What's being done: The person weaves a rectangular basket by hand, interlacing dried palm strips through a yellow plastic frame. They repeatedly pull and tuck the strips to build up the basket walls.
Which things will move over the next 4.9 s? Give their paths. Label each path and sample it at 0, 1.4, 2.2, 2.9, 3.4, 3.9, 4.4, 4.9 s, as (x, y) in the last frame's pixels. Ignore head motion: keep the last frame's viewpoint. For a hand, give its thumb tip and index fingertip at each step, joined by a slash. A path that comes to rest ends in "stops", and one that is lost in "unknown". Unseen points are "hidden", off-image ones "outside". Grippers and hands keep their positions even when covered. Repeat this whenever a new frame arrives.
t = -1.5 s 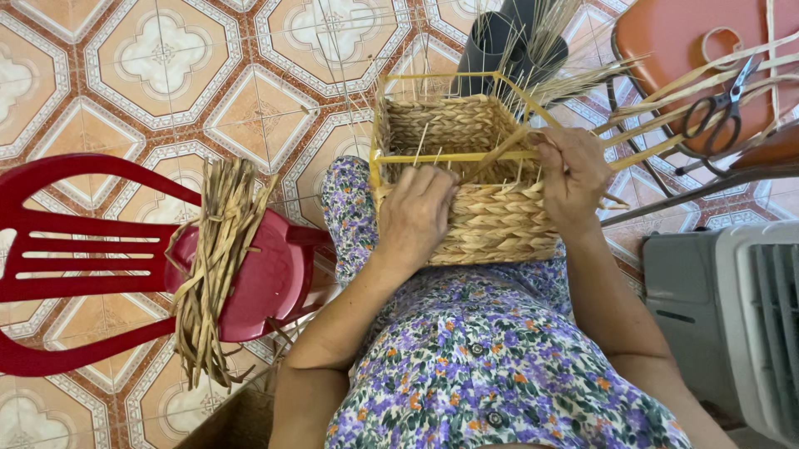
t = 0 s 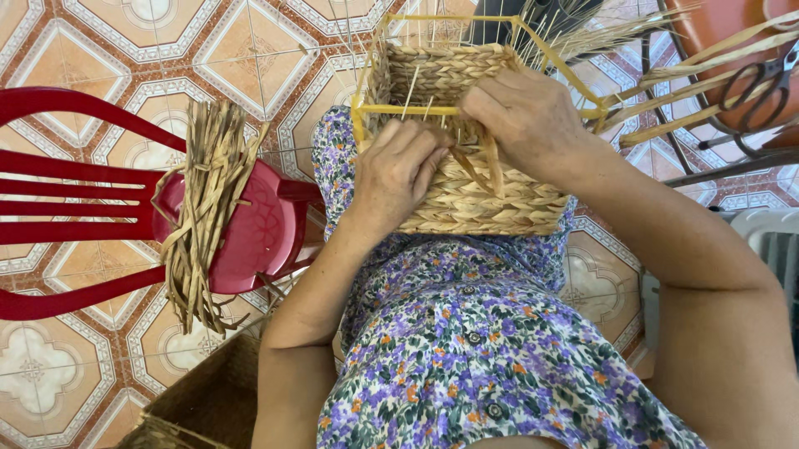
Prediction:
dried palm strip: (487, 160) (491, 83) (489, 78) (477, 79) (447, 154) (427, 195) (431, 200) (437, 193)
left hand: (445, 152)/(445, 142) (448, 155)/(451, 144) (441, 177)/(457, 153) (466, 172)/(438, 152) (431, 213)/(418, 214) (401, 278)/(393, 273) (441, 169)/(460, 185) (432, 218)/(435, 227)
right hand: (478, 122)/(481, 116) (493, 27)/(485, 27) (461, 107)/(453, 103) (458, 134)/(456, 130) (532, 129)/(530, 113) (465, 125)/(466, 111) (467, 134)/(471, 125) (471, 135)/(472, 128)

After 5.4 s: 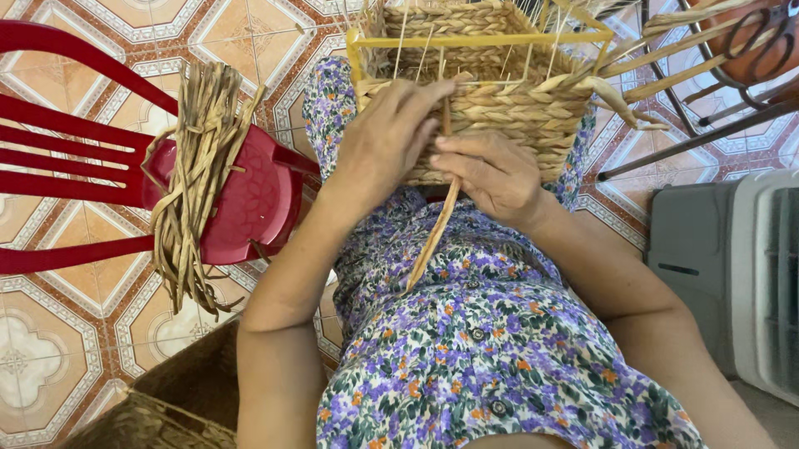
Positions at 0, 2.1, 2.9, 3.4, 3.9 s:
dried palm strip: (447, 206) hidden (473, 63) (460, 46) (463, 43)
left hand: (431, 118)/(441, 91) (433, 88)/(420, 83) (436, 87)/(421, 85) (431, 135)/(444, 103) (433, 136)/(447, 112)

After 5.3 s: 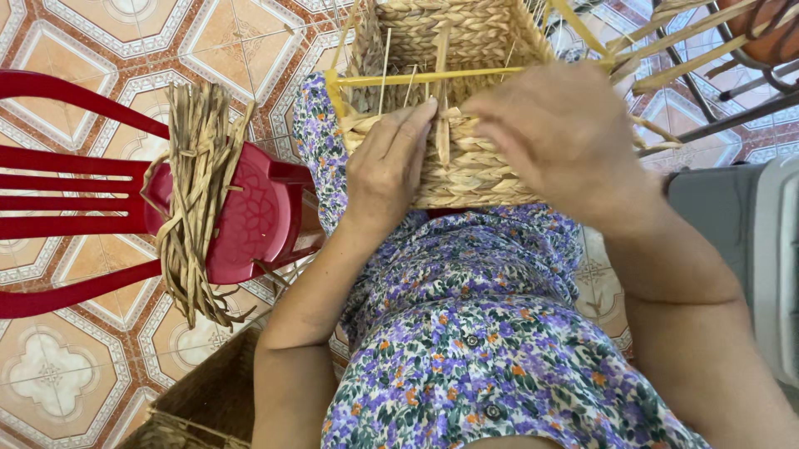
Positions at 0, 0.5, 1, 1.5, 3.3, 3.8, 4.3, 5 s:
dried palm strip: (442, 100) (466, 196) (576, 110) (470, 15) hidden (440, 42) (439, 57) (444, 96)
left hand: (424, 129)/(430, 101) (422, 133)/(435, 106) (424, 135)/(444, 110) (436, 120)/(427, 113) (426, 109)/(410, 110) (428, 147)/(442, 122) (431, 147)/(446, 126) (432, 130)/(429, 108)
right hand: (497, 131)/(490, 113) (481, 268)/(487, 263) (689, 97)/(693, 87) outside unknown

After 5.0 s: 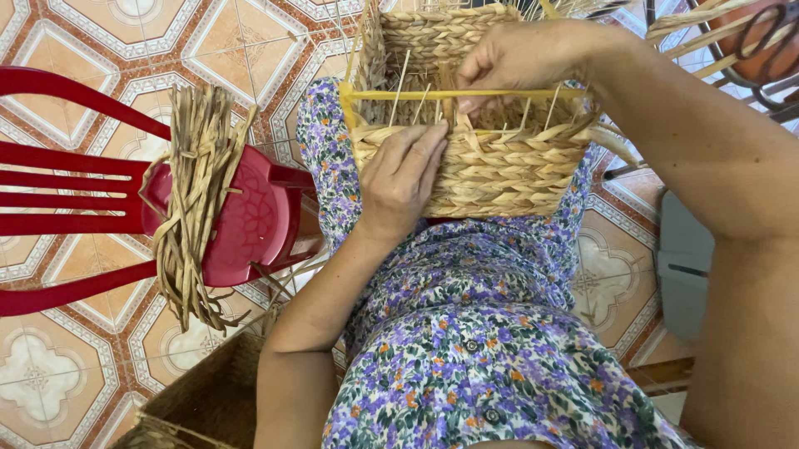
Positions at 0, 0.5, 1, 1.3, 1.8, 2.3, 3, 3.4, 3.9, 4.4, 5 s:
dried palm strip: (454, 106) (449, 87) (484, 180) (471, 229) (462, 224) (478, 125) (462, 79) (448, 122) (473, 79) (468, 71) (462, 61)
left hand: (443, 138)/(442, 116) (444, 135)/(447, 116) (447, 140)/(451, 123) (444, 142)/(451, 123) (443, 141)/(455, 120) (450, 144)/(454, 133) (445, 127)/(438, 122) (442, 130)/(432, 122) (442, 121)/(429, 117) (442, 142)/(444, 125) (443, 154)/(459, 131)
right hand: (462, 102)/(470, 113) (493, 150)/(483, 124) (514, 232)/(523, 225) (514, 319)/(520, 311) (464, 189)/(447, 183) (473, 117)/(463, 110) (469, 53)/(464, 34) (461, 112)/(461, 98) (507, 39)/(486, 35) unknown

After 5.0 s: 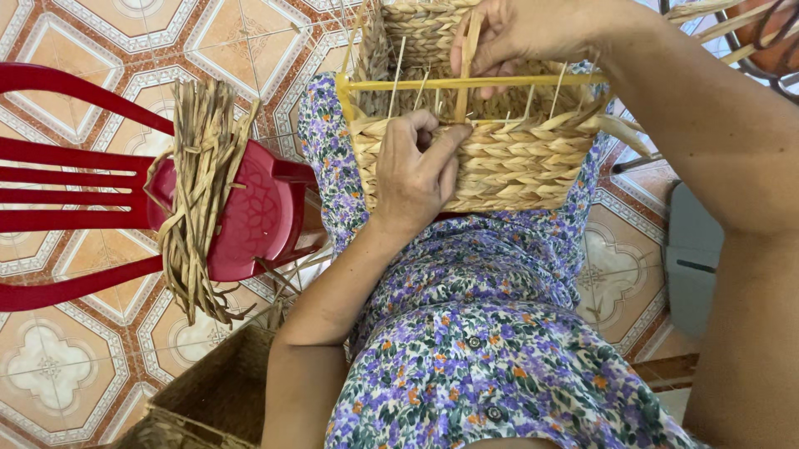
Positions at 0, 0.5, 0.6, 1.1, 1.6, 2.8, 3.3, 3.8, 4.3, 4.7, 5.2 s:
dried palm strip: (467, 56) (464, 65) (462, 67) (463, 73) (465, 78) (461, 119) (475, 180) (545, 148) (491, 58) (478, 100) (479, 52)
left hand: (447, 150)/(464, 128) (452, 155)/(468, 136) (452, 156)/(468, 137) (451, 152)/(460, 135) (468, 148)/(464, 136) (451, 132)/(452, 111) (450, 125)/(459, 105) (448, 141)/(472, 119) (452, 140)/(466, 110) (467, 134)/(470, 115) (469, 129)/(458, 110)
right hand: (465, 76)/(452, 75) (468, 87)/(471, 109) (466, 89)/(466, 105) (475, 109)/(471, 113) (476, 113)/(480, 113) (568, 48)/(562, 47) (475, 207)/(472, 203) (589, 157)/(595, 163) (498, 9)/(480, 21) (482, 87)/(476, 91) (480, 34)/(493, 38)

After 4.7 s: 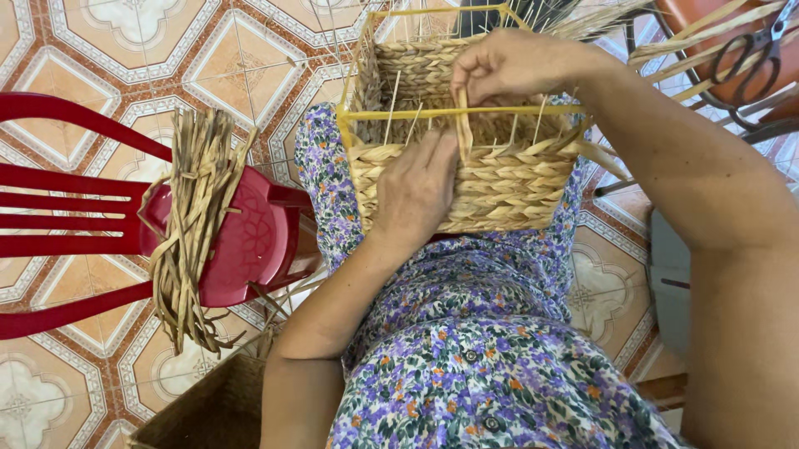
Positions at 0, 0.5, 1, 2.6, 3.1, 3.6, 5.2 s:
dried palm strip: (463, 122) (462, 79) hidden (463, 111) (456, 111) (461, 152) (501, 90)
left hand: (455, 153)/(457, 135) (456, 148)/(446, 131) (439, 169)/(454, 145) (459, 164)/(451, 150) (457, 156)/(448, 153) (443, 153)/(445, 134) (442, 152)/(470, 126)
right hand: (466, 110)/(461, 114) (463, 63)/(474, 67) unknown

